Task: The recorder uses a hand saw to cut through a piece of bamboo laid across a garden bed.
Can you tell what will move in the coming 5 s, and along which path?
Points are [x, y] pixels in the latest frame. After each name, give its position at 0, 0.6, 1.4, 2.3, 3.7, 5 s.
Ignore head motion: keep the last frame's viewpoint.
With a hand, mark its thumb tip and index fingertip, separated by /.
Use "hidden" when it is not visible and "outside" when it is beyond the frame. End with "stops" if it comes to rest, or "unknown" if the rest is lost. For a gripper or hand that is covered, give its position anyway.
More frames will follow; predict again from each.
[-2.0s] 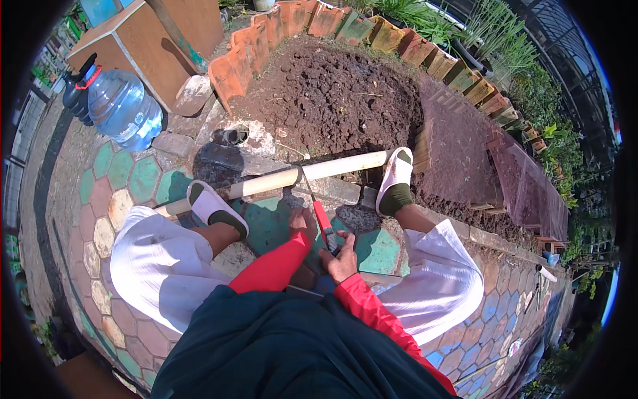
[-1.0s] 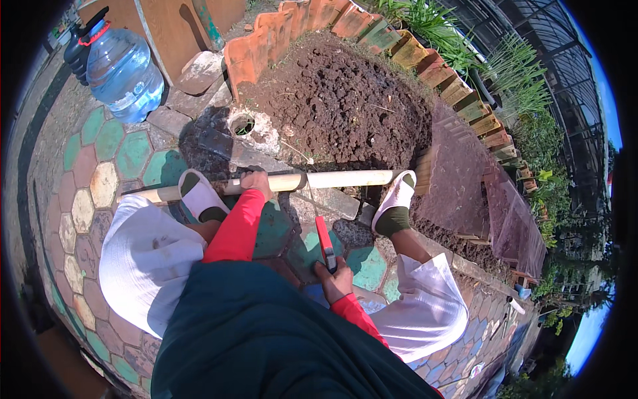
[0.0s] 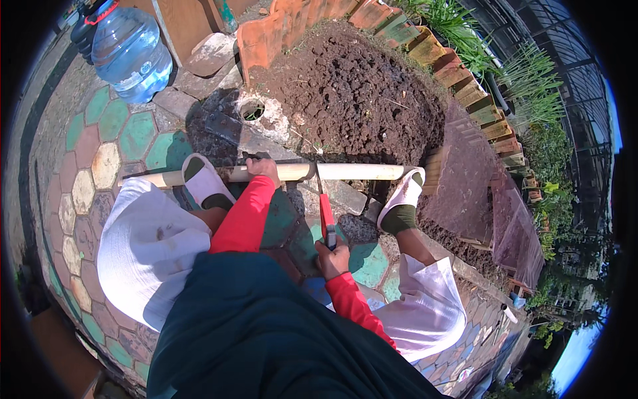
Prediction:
red-handled hand saw: [324, 200] [331, 206] [323, 184] [325, 185] [325, 204] [320, 185]
left hand: [271, 177]/[270, 171] [259, 173]/[258, 170] [268, 176]/[269, 174] stops
right hand: [319, 244]/[326, 242] [317, 248]/[324, 248] [318, 226]/[321, 225] [324, 229]/[329, 233] [322, 243]/[327, 244] [318, 227]/[323, 228]

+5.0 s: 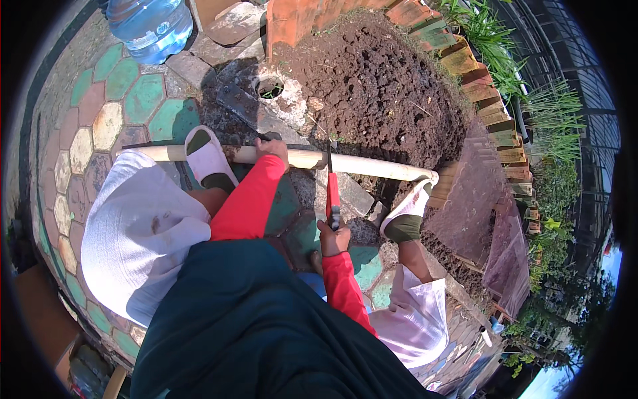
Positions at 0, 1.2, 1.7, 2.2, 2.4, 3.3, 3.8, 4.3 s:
red-handled hand saw: [332, 180] [336, 190] [339, 190] [342, 202] [339, 199] [342, 175] [338, 164] [336, 178]
left hand: [281, 158]/[281, 156] [281, 157]/[282, 154] [284, 150]/[282, 149] [301, 152]/[296, 148] [316, 148]/[310, 148] [316, 141]/[310, 145] stops
right hand: [321, 223]/[326, 225] [324, 235]/[329, 237] [326, 235]/[332, 237] [324, 247]/[330, 251] [329, 249]/[334, 252] [332, 226]/[338, 229] [329, 213]/[334, 215] [327, 221]/[332, 223]

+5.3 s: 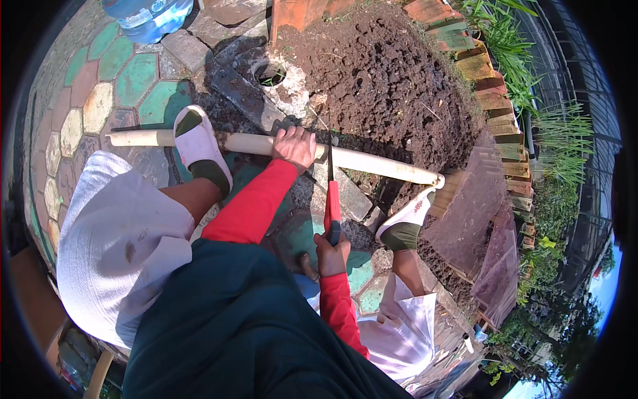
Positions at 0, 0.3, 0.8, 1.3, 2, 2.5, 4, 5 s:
red-handled hand saw: [332, 187] [332, 179] [330, 189] [332, 186] [332, 166] [331, 184] [333, 177] [330, 152]
right hand: [319, 228]/[324, 232] [318, 227]/[324, 231] [316, 232]/[321, 235] [317, 228]/[322, 231] [316, 217]/[322, 221] [316, 230]/[321, 232] [318, 223]/[323, 226] [317, 205]/[321, 207]

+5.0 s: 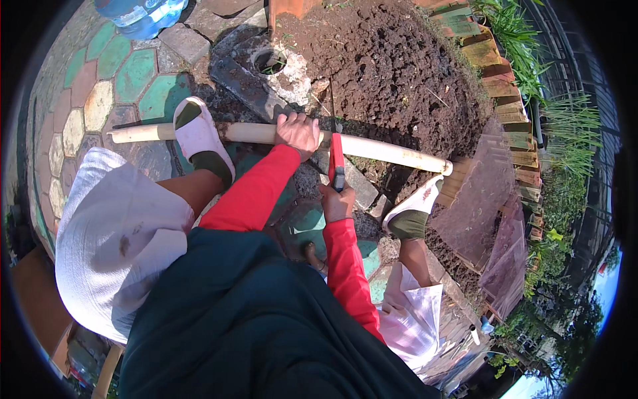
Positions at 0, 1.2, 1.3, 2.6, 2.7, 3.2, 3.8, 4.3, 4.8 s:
red-handled hand saw: [335, 140] [331, 166] [331, 165] [333, 169] [333, 172] [338, 166] [339, 187] [343, 191] [340, 167]
pale bamboo pole: [285, 136] [304, 137] [304, 137] [302, 137] [300, 139] [288, 140] [293, 139] [295, 137] [288, 138]
left hand: [316, 124]/[308, 129] [313, 133]/[305, 124] [312, 138]/[306, 124] [314, 138]/[303, 130] [313, 131]/[302, 125] stops
right hand: [322, 194]/[326, 196] [316, 213]/[322, 211] [318, 212]/[323, 211] [319, 218]/[329, 215] [319, 218]/[327, 217] [322, 217]/[328, 218] [322, 232]/[327, 234] [329, 243]/[334, 244] [327, 218]/[333, 219]

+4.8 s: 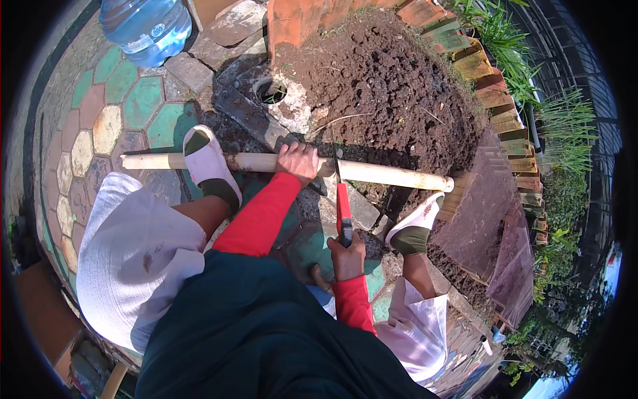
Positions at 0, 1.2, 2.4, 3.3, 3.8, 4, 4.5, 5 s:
red-handled hand saw: [342, 190] [343, 213] [335, 168] [328, 180] [330, 194] [334, 165] [327, 157] [334, 166]
pale bamboo pole: [291, 164] [295, 162] [308, 162] [318, 164] [316, 161] [319, 163] [314, 162] [305, 164]
right hand: [331, 239]/[337, 240] [330, 257]/[334, 259] [326, 218]/[331, 219] [318, 227]/[325, 222] [321, 239]/[327, 235] [322, 210]/[328, 208] [321, 205]/[326, 201] [322, 211]/[326, 209]

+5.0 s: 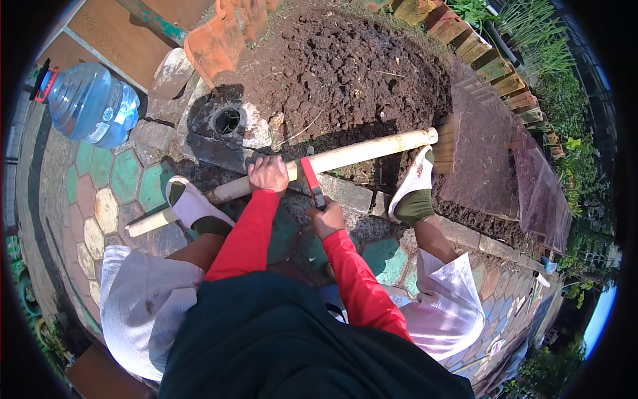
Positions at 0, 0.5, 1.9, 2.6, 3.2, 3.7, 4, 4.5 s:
red-handled hand saw: [306, 165] [306, 155] [308, 163] [321, 194] [322, 196] [319, 194] [322, 198] [324, 206]
right hand: [311, 211]/[316, 208] [312, 206]/[317, 205] [315, 212]/[321, 210] [323, 233]/[327, 229] [322, 241]/[328, 237] [325, 243]/[330, 241] [324, 242]/[329, 238] [324, 246]/[329, 243]

